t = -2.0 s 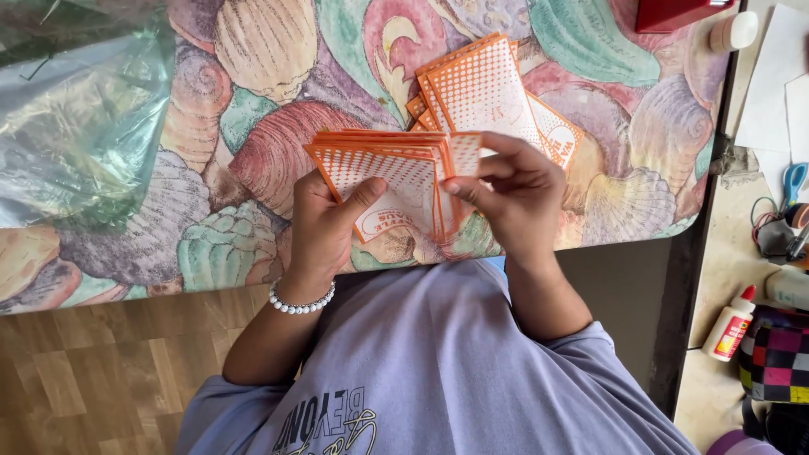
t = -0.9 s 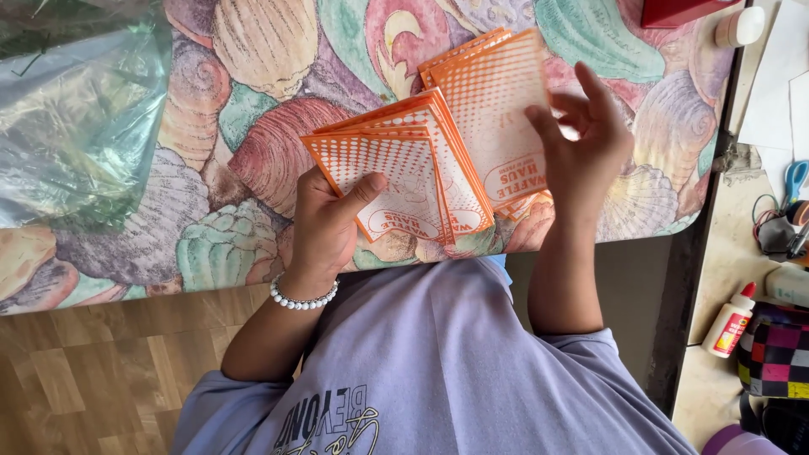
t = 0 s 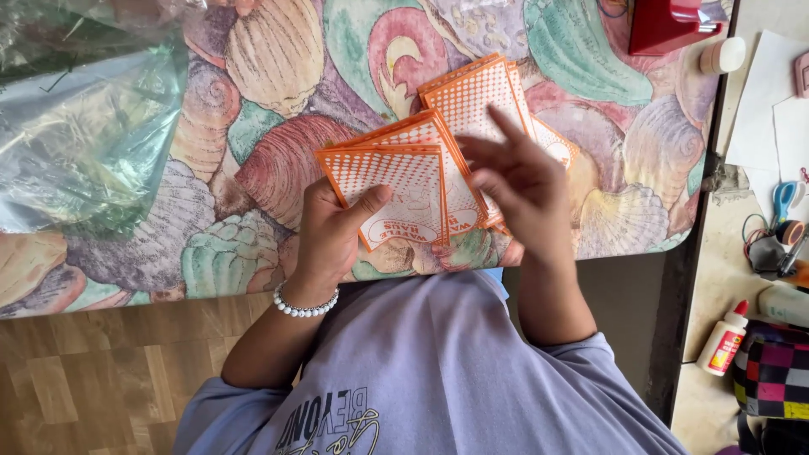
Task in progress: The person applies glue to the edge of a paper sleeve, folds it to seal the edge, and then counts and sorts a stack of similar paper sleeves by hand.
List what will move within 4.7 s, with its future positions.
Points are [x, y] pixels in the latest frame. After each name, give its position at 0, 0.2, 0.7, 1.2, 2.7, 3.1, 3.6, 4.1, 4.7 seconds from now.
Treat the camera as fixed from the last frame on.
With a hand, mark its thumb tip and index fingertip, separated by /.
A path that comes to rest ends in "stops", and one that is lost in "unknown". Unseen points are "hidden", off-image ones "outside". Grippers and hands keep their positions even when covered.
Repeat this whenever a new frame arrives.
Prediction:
thick stack of orange and white paper sleeves: [398, 186] [404, 193] [414, 188] [419, 184] [464, 165] [463, 164] [459, 150] [447, 155] [445, 158]
left hand: [389, 190]/[379, 191] [390, 194]/[385, 182] [403, 193]/[398, 181] [408, 191]/[394, 194] [454, 175]/[425, 146] [456, 175]/[409, 139] [430, 188]/[398, 145] [430, 201]/[395, 153] [429, 204]/[395, 154]
right hand: [482, 171]/[501, 110] [457, 187]/[493, 126] [491, 173]/[520, 109] [527, 122]/[571, 84] [492, 146]/[537, 98] [461, 170]/[491, 114] [472, 157]/[505, 129] [455, 155]/[484, 130] [453, 151]/[487, 138]

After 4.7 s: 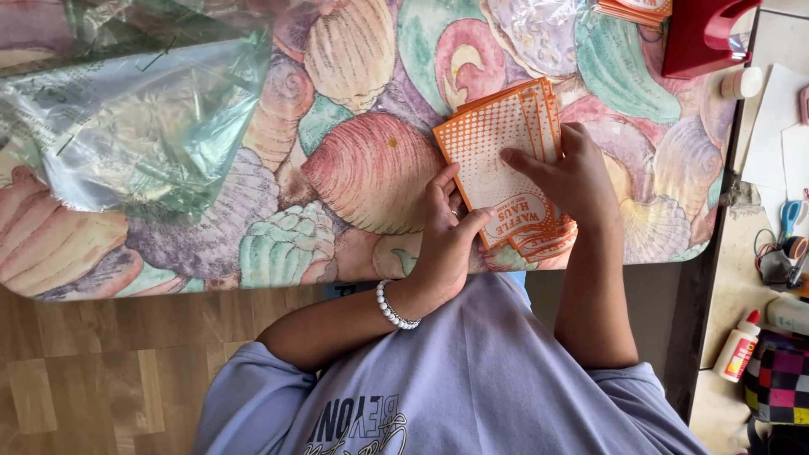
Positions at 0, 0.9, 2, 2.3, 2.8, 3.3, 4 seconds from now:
thick stack of orange and white paper sleeves: [502, 164] [493, 160] [514, 146] [517, 138] [504, 138] [508, 148] [496, 145]
left hand: [493, 206]/[456, 159] [481, 209]/[443, 161] [549, 166]/[543, 77] [559, 167]/[554, 92] [567, 161]/[540, 115] [538, 163]/[536, 130] [531, 159]/[526, 151]
right hand: [507, 159]/[536, 148] [517, 164]/[548, 121] [625, 185]/[702, 66] [681, 187]/[668, 73] [545, 210]/[565, 114] [609, 194]/[616, 103] [554, 158]/[568, 132]

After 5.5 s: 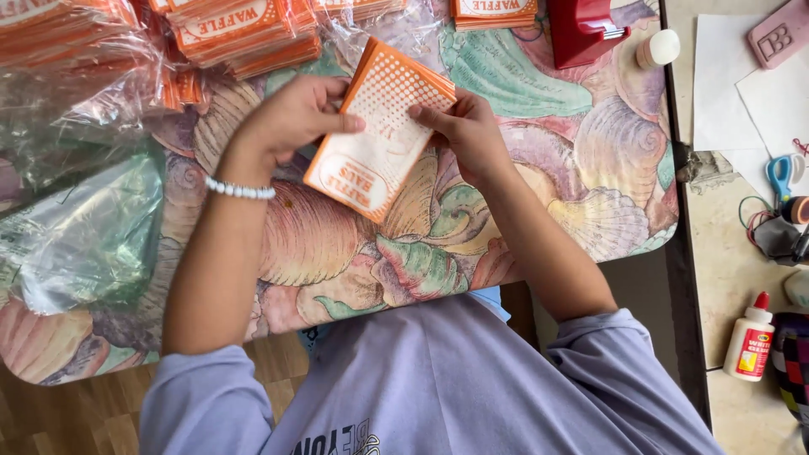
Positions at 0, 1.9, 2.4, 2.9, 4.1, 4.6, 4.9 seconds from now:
thick stack of orange and white paper sleeves: [379, 130] outside outside [388, 2] [394, 133] stops
thin blue-green rubber band: hidden [520, 29] [520, 29] [520, 29] [514, 70] [538, 108] [532, 142]

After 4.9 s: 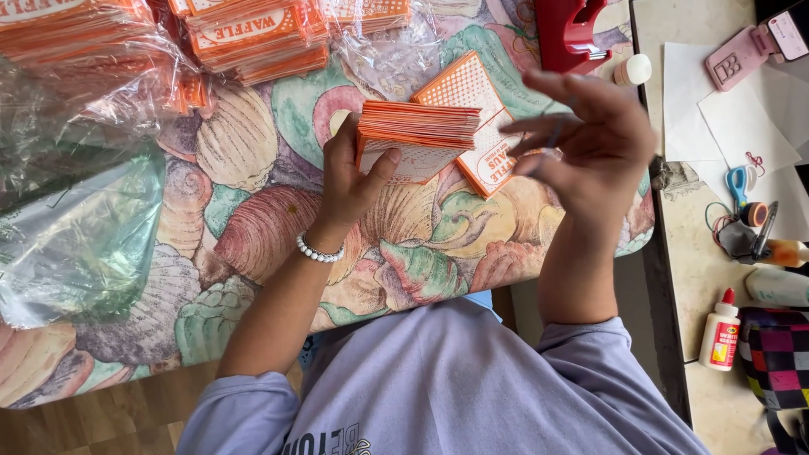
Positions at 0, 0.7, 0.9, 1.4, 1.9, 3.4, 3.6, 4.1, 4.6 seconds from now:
thick stack of orange and white paper sleeves: [417, 136] [418, 141] [418, 142] [419, 146] [410, 149] [446, 109] [438, 118] [438, 129] [407, 141]
left hand: [396, 150]/[387, 134] [486, 118]/[470, 125] [489, 139]/[459, 112] [381, 146]/[344, 124] [341, 145]/[318, 134] [428, 127]/[413, 93] [415, 131]/[403, 113] [422, 146]/[409, 122] [416, 142]/[397, 131]
right hand: [516, 170]/[565, 77] [464, 142]/[484, 35] [456, 145]/[483, 28] [446, 137]/[474, 62] [446, 150]/[464, 85] [449, 131]/[475, 79] [437, 138]/[451, 116] [442, 156]/[489, 78] [414, 134]/[396, 101]

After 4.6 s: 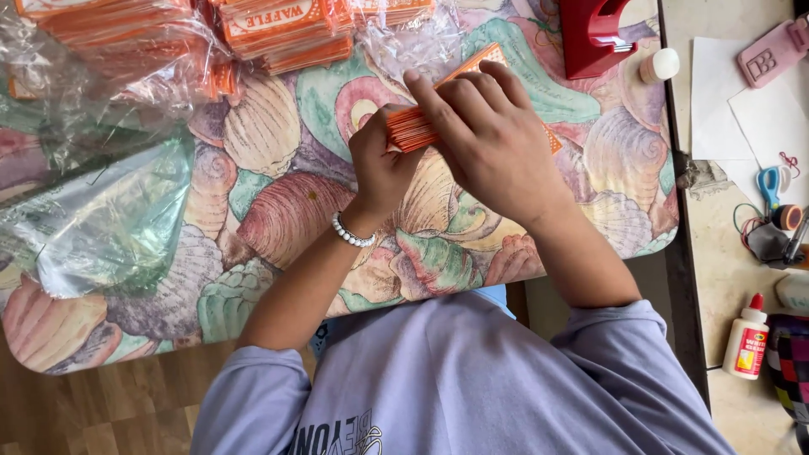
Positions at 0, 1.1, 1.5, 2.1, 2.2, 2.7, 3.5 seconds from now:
thick stack of orange and white paper sleeves: [423, 126] [430, 105] [419, 112] [406, 106] [414, 107] [416, 111] [421, 168]
thin blue-green rubber band: hidden [455, 84] [426, 105] [414, 117] [418, 114] [402, 117] [421, 176]
left hand: [433, 129]/[414, 118] [407, 135]/[394, 131] [401, 128]/[392, 125] [379, 132]/[366, 125] [379, 129]/[369, 122] [380, 136]/[366, 127] [390, 158]/[397, 138]
right hand: [431, 117]/[413, 84] [448, 102]/[452, 96] [419, 124]/[420, 121] [463, 133]/[489, 119] [474, 124]/[496, 111] [432, 134]/[444, 132] [435, 182]/[431, 152]

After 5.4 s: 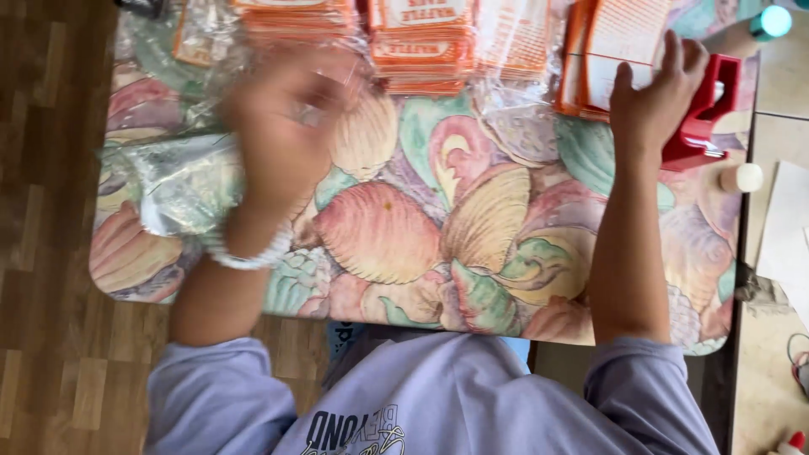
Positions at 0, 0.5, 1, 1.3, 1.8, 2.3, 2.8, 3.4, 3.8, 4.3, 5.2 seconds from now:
thick stack of orange and white paper sleeves: [622, 53] [577, 88] stops
banded bundle of orange and white paper sleeves: [582, 66] [556, 87] [556, 87] [556, 87] [556, 87] [556, 87] [556, 87] [556, 87] [556, 87] [556, 87] hidden
thin blue-green rubber band: [617, 58] [595, 66] [595, 66] [595, 66] [595, 66] [595, 66] [595, 66] hidden hidden hidden hidden
clear plastic bag with white paper slip: [202, 35] [201, 38] [143, 109] [212, 174] [222, 171] [241, 162] [320, 163] [314, 154] [213, 95] [209, 55] hidden
thin stack of yellow-orange paper sleeves: [200, 35] [202, 34] [155, 102] [228, 188] [240, 184] [262, 159] [361, 162] [376, 158] [445, 139] [537, 167] [486, 212]
left hand: [349, 71]/[358, 69] [149, 12]/[151, 26] [34, 38]/[76, 89] [176, 124]/[192, 122] [241, 136]/[230, 150] [162, 153]/[171, 111] [249, 162]/[259, 165] [311, 162]/[302, 119] [199, 98]/[182, 91] [176, 51]/[158, 26] [466, 217]/[462, 207]
right hand: [629, 67]/[665, 36] [580, 143]/[602, 118] [313, 186]/[317, 175] [265, 198]/[267, 177] [282, 205]/[270, 191] [323, 185]/[322, 176] [434, 167]/[434, 160] [434, 149]/[430, 142] [510, 142]/[512, 136] [592, 187]/[601, 179] [480, 287]/[474, 267]

